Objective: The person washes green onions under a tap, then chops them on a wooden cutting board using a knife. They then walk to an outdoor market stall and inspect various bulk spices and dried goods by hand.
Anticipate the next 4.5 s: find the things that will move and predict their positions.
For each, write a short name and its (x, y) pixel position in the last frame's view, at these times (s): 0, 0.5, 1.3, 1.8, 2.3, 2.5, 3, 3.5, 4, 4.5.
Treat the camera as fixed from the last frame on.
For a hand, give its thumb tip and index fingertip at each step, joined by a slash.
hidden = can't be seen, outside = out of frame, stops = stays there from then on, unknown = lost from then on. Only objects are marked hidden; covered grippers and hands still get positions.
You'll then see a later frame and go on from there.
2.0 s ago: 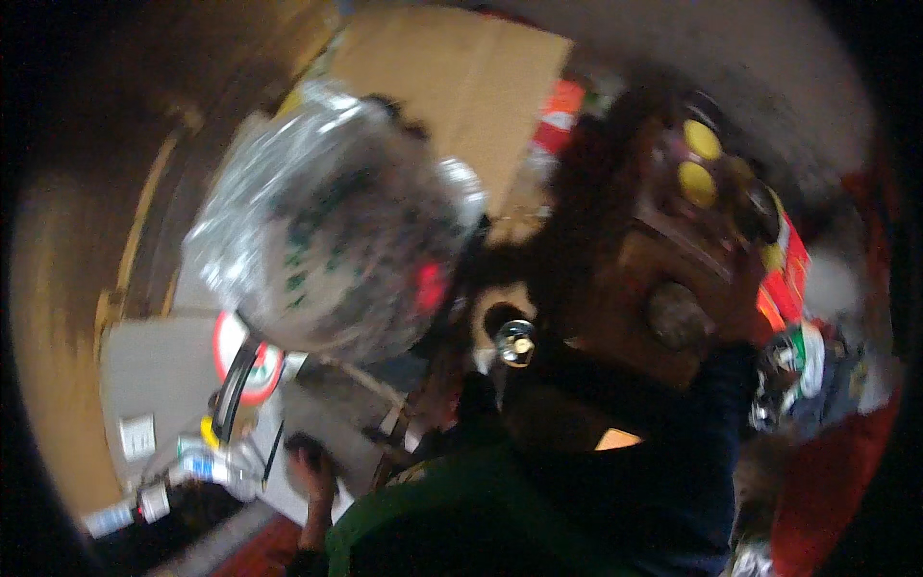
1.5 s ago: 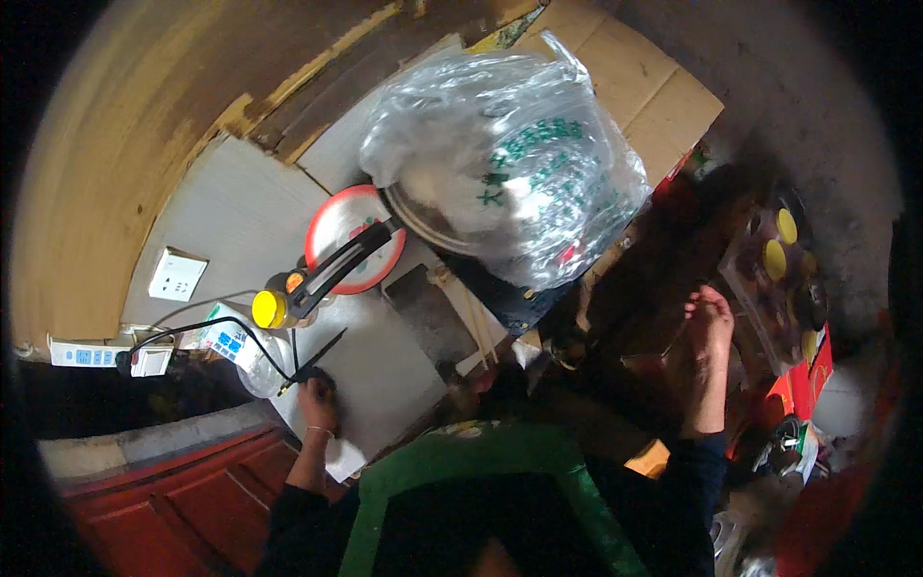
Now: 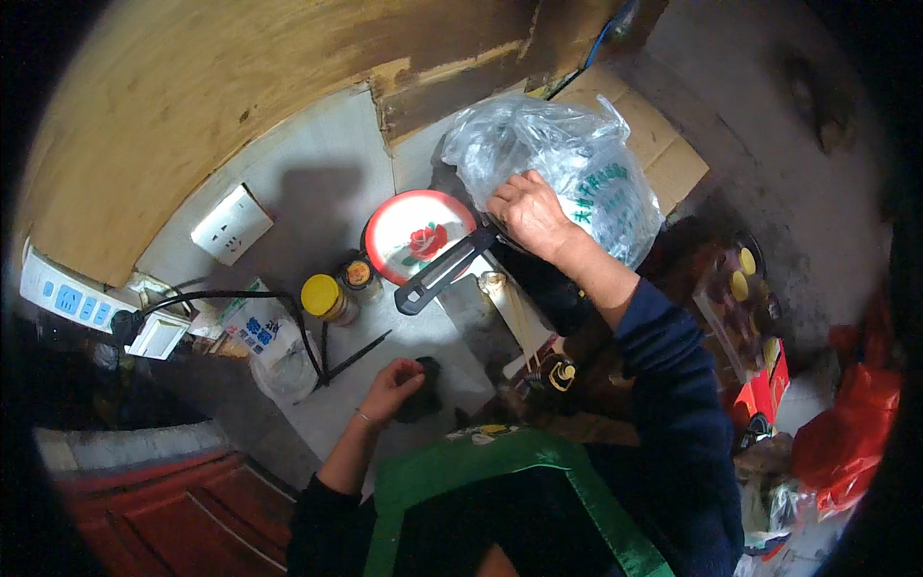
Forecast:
clear plastic bag with green print: (560, 173) (546, 175) (551, 181) (532, 182) (534, 186) (533, 178) (536, 184) (541, 184) (555, 180) (562, 189)
metal pot with long black handle: (545, 190) (533, 185) (535, 186) (522, 181) (521, 181) (519, 179) (522, 182) (527, 183) (535, 183) (543, 188)
left hand: (422, 379)/(420, 369) (457, 333)/(444, 300) (407, 296)/(407, 279) stops
right hand: (504, 213)/(499, 211) (487, 227)/(478, 223) (572, 273)/(564, 262) (564, 143)/(578, 130) (566, 156)/(576, 139) (563, 152)/(575, 136) (565, 155)/(577, 140) (579, 166)/(600, 149) (565, 233)/(570, 228) (525, 244)/(527, 217)

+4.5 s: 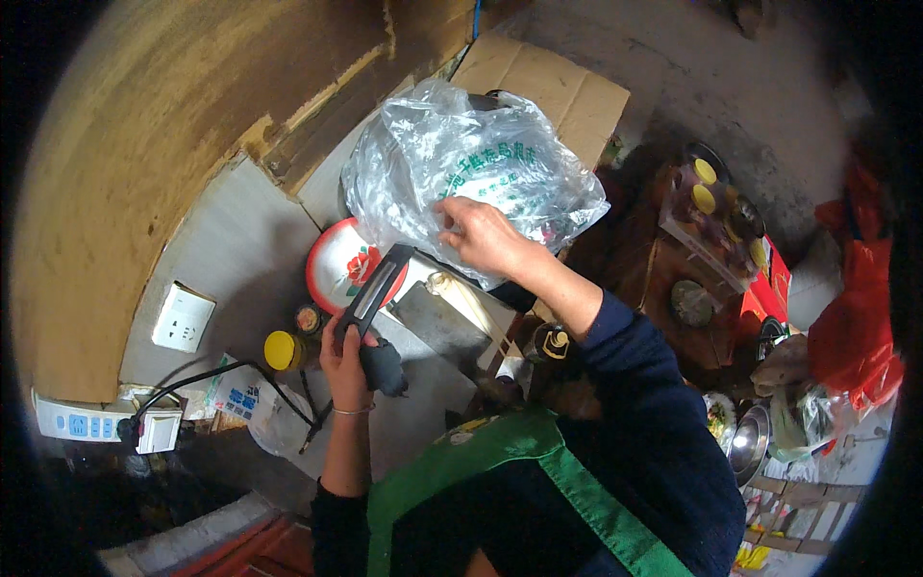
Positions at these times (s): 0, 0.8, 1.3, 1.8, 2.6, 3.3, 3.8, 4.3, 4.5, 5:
dark grey cloth: (384, 366) (384, 366) (381, 401) (424, 402) (456, 348) (399, 428) (457, 372) (423, 396) (390, 432) (412, 427)
pair of black chopsticks: (319, 421) (319, 421) (319, 421) (319, 421) (328, 432) (373, 522) (385, 495) (407, 474) (386, 426) (291, 457)
left hand: (353, 328)/(349, 312) (398, 389)/(396, 368) (332, 478)/(327, 473) (340, 467)/(336, 460) (337, 468)/(325, 461) (370, 541)/(375, 541) (372, 513)/(382, 514) (403, 484)/(407, 486) (396, 475)/(401, 470) (264, 440)/(274, 445)
right hand: (447, 240)/(440, 213) (429, 402)/(412, 378) (407, 419)/(386, 420) (447, 413)/(432, 414) (456, 359)/(455, 344) (416, 454)/(398, 444) (464, 398)/(447, 387) (409, 412)/(407, 402) (383, 450)/(383, 434) (429, 453)/(426, 440)

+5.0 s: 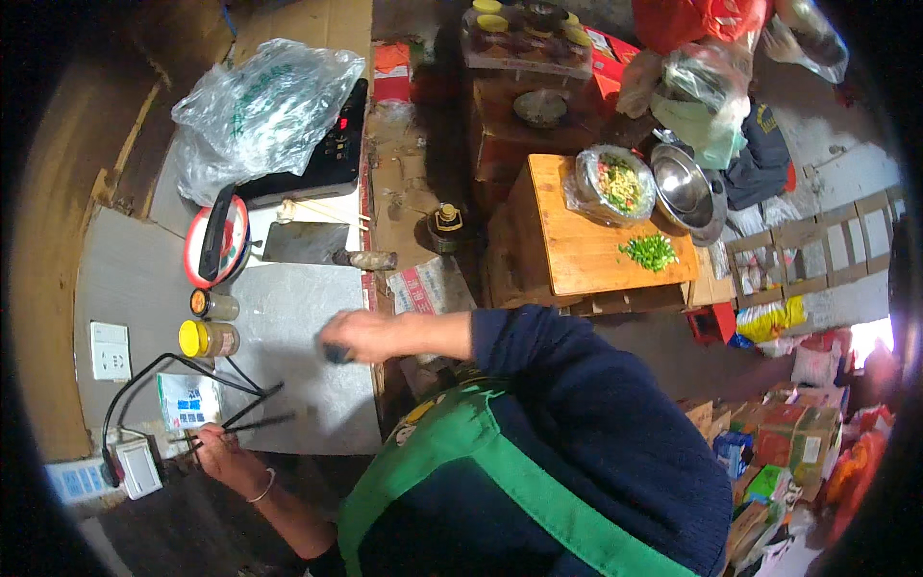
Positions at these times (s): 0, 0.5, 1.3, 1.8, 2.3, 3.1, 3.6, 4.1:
dark grey cloth: (336, 349) (549, 225) (313, 339) (313, 339) (313, 339) hidden hidden hidden
pair of black chopsticks: (238, 428) (300, 357) (292, 363) (292, 363) (292, 363) hidden hidden hidden
left hand: (212, 427)/(223, 428) (302, 333)/(293, 340) (142, 452)/(145, 447) (135, 455)/(122, 441) (133, 427)/(141, 430) (672, 295)/(658, 306) (730, 311)/(727, 311) (726, 333)/(723, 331)
right hand: (351, 355)/(338, 344) (543, 233)/(541, 211) (427, 341)/(407, 321) (490, 360)/(483, 340) (519, 362)/(517, 344) (669, 432)/(668, 427) (690, 439)/(687, 437) (650, 451)/(645, 449)

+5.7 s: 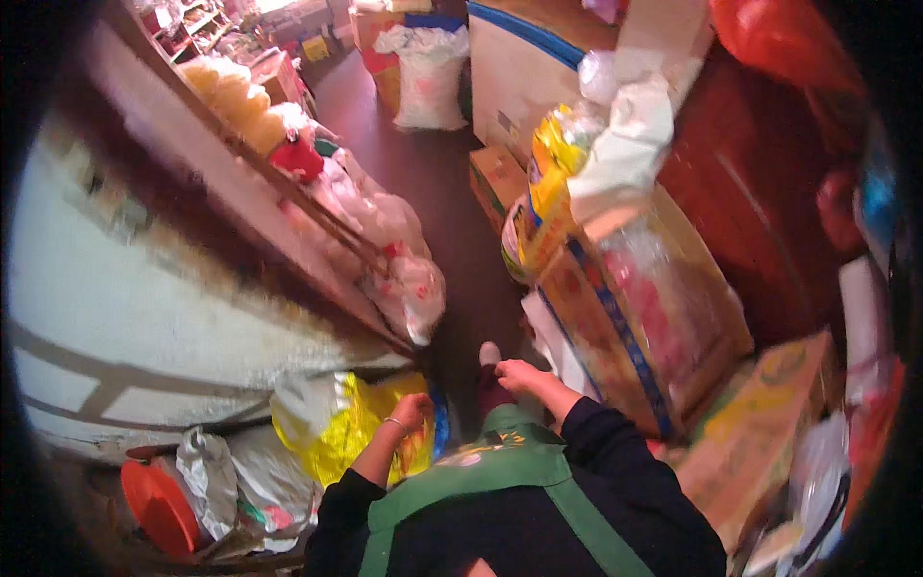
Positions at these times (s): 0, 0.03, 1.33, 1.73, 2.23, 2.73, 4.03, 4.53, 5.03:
left hand: (422, 412)/(424, 409) (421, 402)/(422, 399) (365, 146)/(364, 152) (320, 143)/(322, 143) (306, 128)/(308, 129) (308, 52)/(309, 53) (309, 46)/(309, 48) (315, 41)/(315, 43) (333, 33)/(333, 35)
right hand: (495, 380)/(491, 375) (486, 366)/(483, 363) (489, 147)/(492, 152) (428, 94)/(432, 96) (345, 55)/(346, 58) (332, 18)/(332, 19) (357, 42)/(358, 45) (380, 18)/(381, 19) (385, 11)/(386, 12)

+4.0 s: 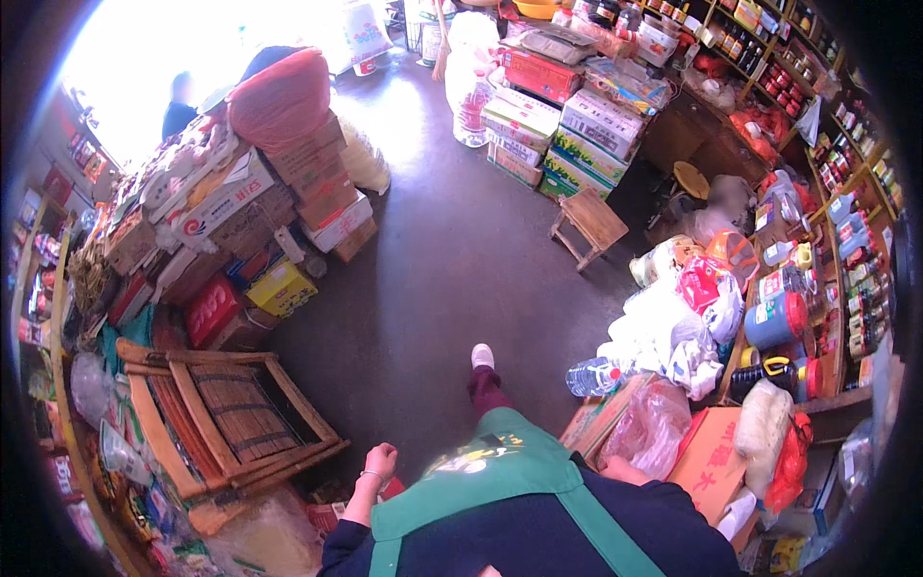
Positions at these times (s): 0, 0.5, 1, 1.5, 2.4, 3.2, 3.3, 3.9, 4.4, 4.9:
left hand: (395, 452)/(393, 450) (373, 397)/(372, 398) (370, 301)/(370, 302) (389, 151)/(394, 148) (391, 42)/(391, 44) (360, 33)/(358, 37) (358, 29)/(355, 32) (346, 18)/(346, 19) outside (335, 4)/(335, 4)
right hand: (601, 471)/(600, 471) (545, 282)/(545, 283) (518, 221)/(518, 224) (533, 211)/(533, 214) (391, 41)/(387, 39) (398, 16)/(398, 16) (395, 6)/(395, 6) outside outside outside

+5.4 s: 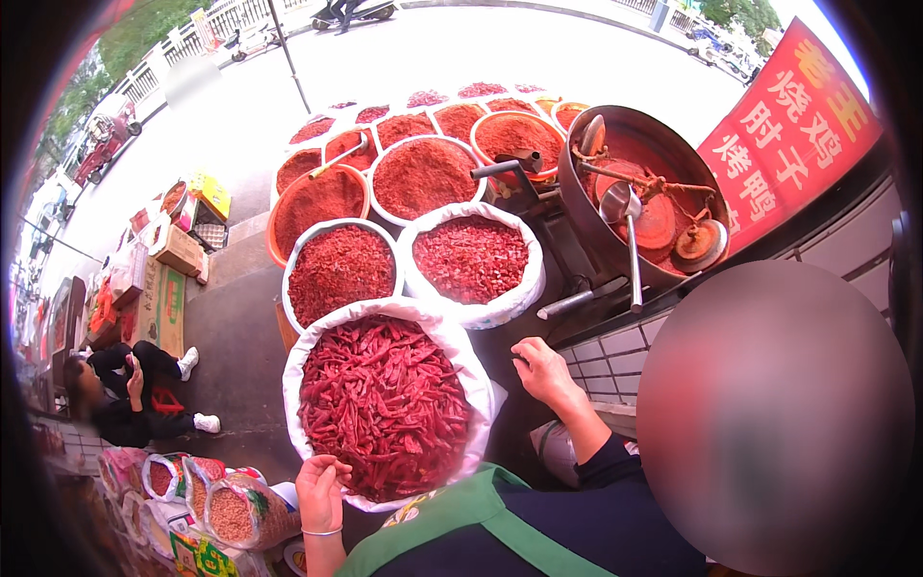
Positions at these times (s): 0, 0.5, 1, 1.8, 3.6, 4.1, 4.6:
left hand: (331, 466)/(329, 458) (326, 470)/(334, 457) (223, 517)/(245, 483) (223, 525)/(231, 509) (147, 274)/(150, 275) (157, 303)/(157, 305) (144, 326)/(143, 333)
right hand: (518, 362)/(519, 351) (513, 351)/(511, 338) (416, 420)/(409, 403) (173, 424)/(173, 421) (197, 173)/(200, 169) (215, 184)/(218, 182) (229, 183)/(233, 183)

